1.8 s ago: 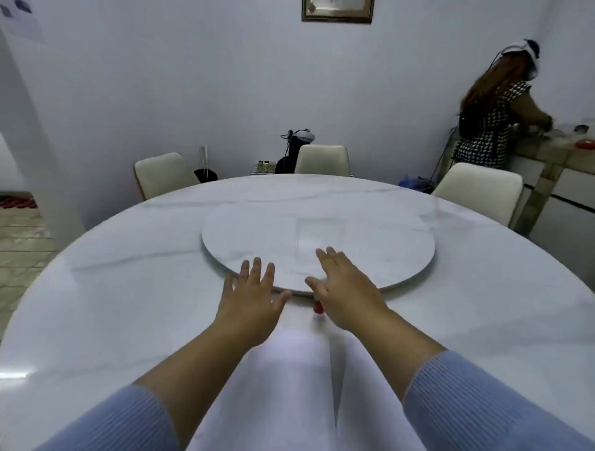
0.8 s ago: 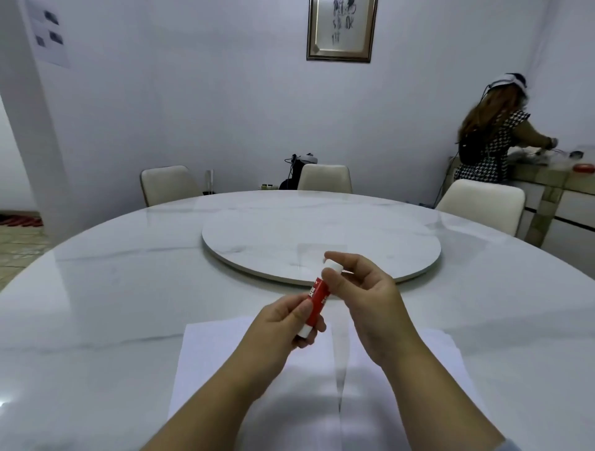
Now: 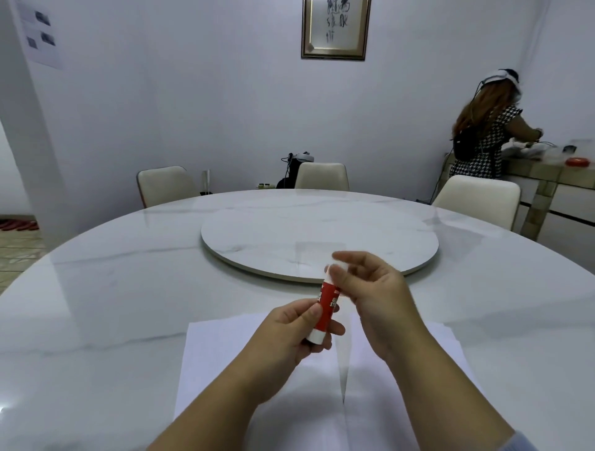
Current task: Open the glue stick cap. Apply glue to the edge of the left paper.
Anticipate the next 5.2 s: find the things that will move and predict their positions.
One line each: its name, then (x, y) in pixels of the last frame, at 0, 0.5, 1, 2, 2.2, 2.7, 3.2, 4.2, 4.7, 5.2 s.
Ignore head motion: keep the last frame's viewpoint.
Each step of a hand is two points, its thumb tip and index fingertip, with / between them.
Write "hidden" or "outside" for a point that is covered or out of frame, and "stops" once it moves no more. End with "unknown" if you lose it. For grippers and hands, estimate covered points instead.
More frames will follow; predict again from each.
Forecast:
red glue stick: (324, 309) (281, 285) (288, 292) (290, 282) (295, 287) (291, 283) (296, 283) (377, 273) (339, 306) (350, 362)
white glue stick cap: (331, 273) (337, 276) (345, 293) stops
left hand: (319, 304)/(340, 308) (282, 284)/(291, 284) (294, 291)/(289, 280) (287, 279)/(294, 265) (295, 282)/(306, 272) (290, 281)/(300, 266) (299, 285)/(309, 271) (330, 355)/(306, 316) (303, 339)/(306, 308) (302, 339)/(306, 309)
right hand: (328, 266)/(330, 254) (334, 279)/(334, 271) (350, 297)/(358, 296) (318, 291)/(309, 304) (322, 289)/(312, 340) (319, 286)/(311, 349) (315, 307)/(315, 327) (400, 261)/(381, 273) (341, 299)/(339, 305) (344, 341)/(351, 345)

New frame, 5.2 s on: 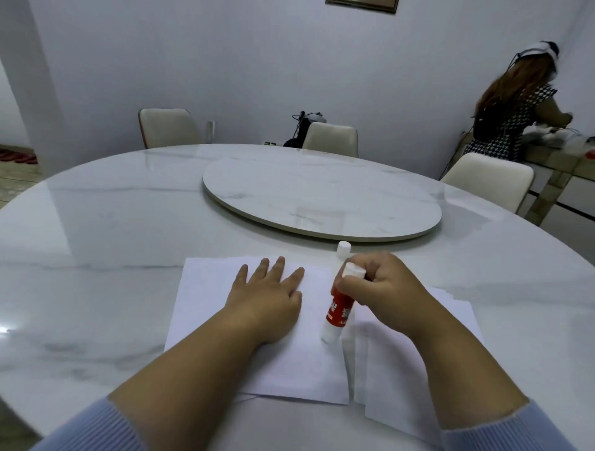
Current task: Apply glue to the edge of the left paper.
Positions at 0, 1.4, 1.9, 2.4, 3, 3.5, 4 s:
red glue stick: (341, 305) (341, 275) (368, 277) (372, 252) (330, 267) (347, 351) (377, 247)
white paper sheet: (270, 346) (279, 339) (280, 342) (261, 343) (274, 358) (275, 359) (266, 340)
left hand: (295, 285)/(302, 259) (312, 321)/(308, 277) (302, 329)/(319, 285) (294, 315)/(300, 275) (308, 311)/(305, 272) (304, 304)/(304, 271) (308, 304)/(306, 268)
right hand: (338, 284)/(343, 292) (344, 263)/(341, 272) (371, 258)/(365, 270) (382, 236)/(377, 248) (334, 258)/(330, 261) (342, 324)/(333, 339) (396, 230)/(388, 239)

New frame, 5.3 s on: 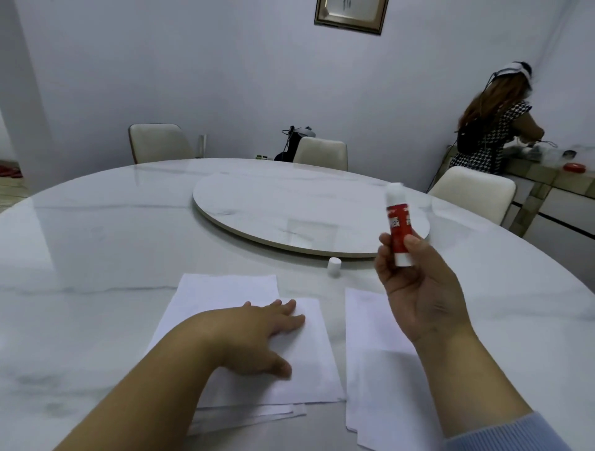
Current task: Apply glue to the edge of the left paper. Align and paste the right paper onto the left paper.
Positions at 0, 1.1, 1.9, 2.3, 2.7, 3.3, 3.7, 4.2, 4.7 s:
red glue stick: (400, 226) (354, 250) stops
white paper sheet: (270, 358) (274, 366) (232, 406) (232, 406) (232, 406) (232, 406) (232, 406) (232, 406) hidden
white paper sheet: (404, 386) (448, 389) (442, 284) (277, 286) (289, 222) (258, 328) (251, 323) (251, 332) (252, 335)
left hand: (299, 361)/(313, 303) (303, 361)/(321, 306) (410, 341)/(297, 218) (238, 264)/(254, 223) (229, 225)/(243, 209) (199, 316)/(202, 309) (189, 314)/(191, 308) (195, 327)/(190, 322) (191, 338)/(193, 318)
right hand: (406, 239)/(398, 227) (431, 369)/(431, 307) (458, 276)/(443, 260) (430, 268)/(390, 213) (345, 278)/(363, 209) (323, 357)/(318, 340) (315, 347)/(313, 333) (317, 373)/(319, 355) (318, 382)/(321, 358)

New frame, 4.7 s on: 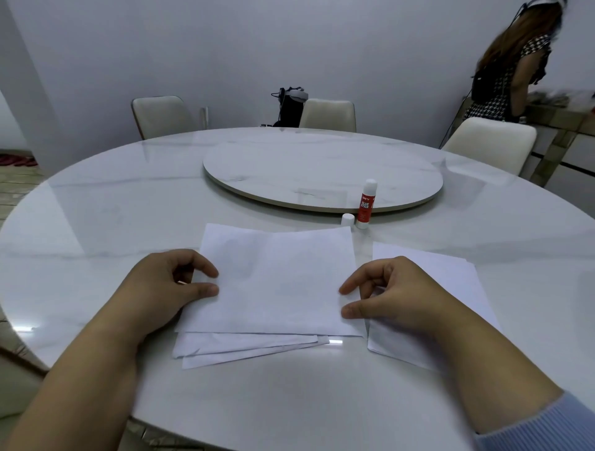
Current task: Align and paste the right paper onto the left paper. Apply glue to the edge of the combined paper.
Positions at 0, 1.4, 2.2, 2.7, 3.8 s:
white paper sheet: (276, 281) (284, 295) (280, 295) (315, 149) (303, 199)
white paper sheet: (253, 239) (253, 239) (253, 239) (253, 239) (250, 292)
left hand: (221, 287)/(221, 269) (265, 271)/(256, 242) (242, 270)/(215, 241) (202, 247)/(221, 260) (253, 267)/(242, 238)
right hand: (340, 317)/(341, 298) (304, 271)/(315, 244) (309, 274)/(324, 237) (356, 191)/(352, 166) (352, 203)/(365, 210)

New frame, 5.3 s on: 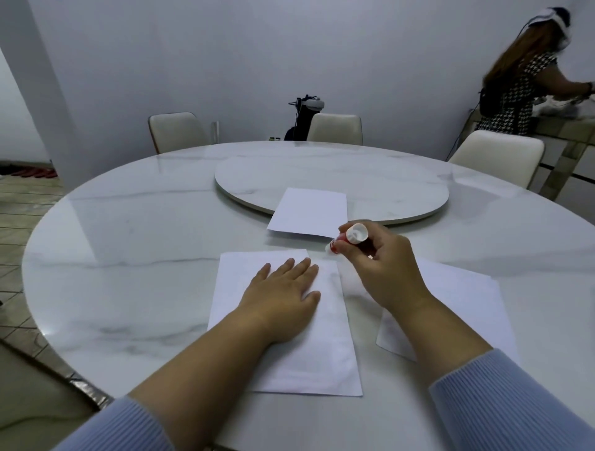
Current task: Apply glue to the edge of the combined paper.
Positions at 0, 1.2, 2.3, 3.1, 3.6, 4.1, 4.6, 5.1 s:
red glue stick: (345, 240) (409, 231) (356, 291) (404, 237) (321, 256) (352, 302) (385, 247) (346, 252)
white paper sheet: (293, 339) (281, 333) (265, 326) (299, 351) (298, 358) (300, 358) (271, 350) (275, 331)
left hand: (317, 286)/(318, 257) (316, 291)/(334, 261) (324, 313)/(321, 271) (316, 337)/(320, 285) (315, 305)/(306, 264) (314, 306)/(307, 266) (303, 312)/(328, 273) (328, 328)/(322, 276)
right hand: (340, 242)/(341, 239) (418, 216)/(415, 220) (348, 281)/(352, 281) (412, 225)/(410, 229) (315, 257)/(311, 251) (345, 297)/(343, 295) (389, 235)/(380, 242) (345, 254)/(341, 246)

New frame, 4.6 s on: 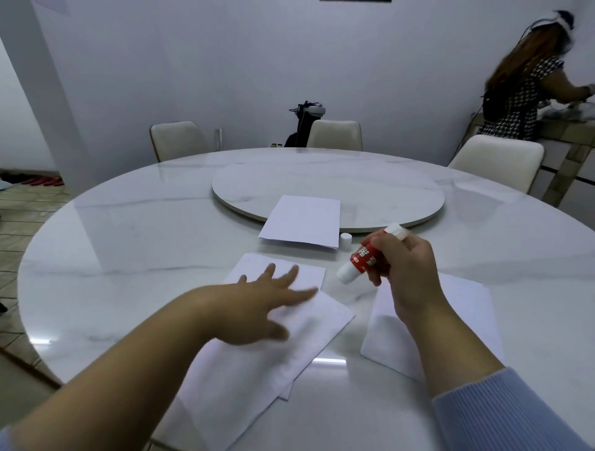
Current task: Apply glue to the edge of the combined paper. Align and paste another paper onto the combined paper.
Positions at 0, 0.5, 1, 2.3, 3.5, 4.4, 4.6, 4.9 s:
red glue stick: (369, 255) (332, 260) (334, 289) (364, 225) stops
white paper sheet: (256, 358) (260, 339) (253, 336) (259, 334) (246, 389) stops
white paper sheet: (437, 325) (437, 325) (437, 325) (437, 325) (370, 248) (263, 322) stops
left hand: (288, 320)/(315, 281) (313, 336)/(309, 284) (306, 336)/(307, 283) (314, 341)/(322, 285) (360, 283)/(266, 190) (204, 319)/(204, 318) (204, 324)/(207, 316) (206, 326)/(207, 319)
right hand: (373, 243)/(365, 250) (331, 262)/(326, 254) (331, 283)/(328, 285) (374, 232)/(396, 210) (397, 235)/(409, 215) (322, 326)/(321, 317) (323, 325)/(322, 316) (325, 329)/(326, 318)

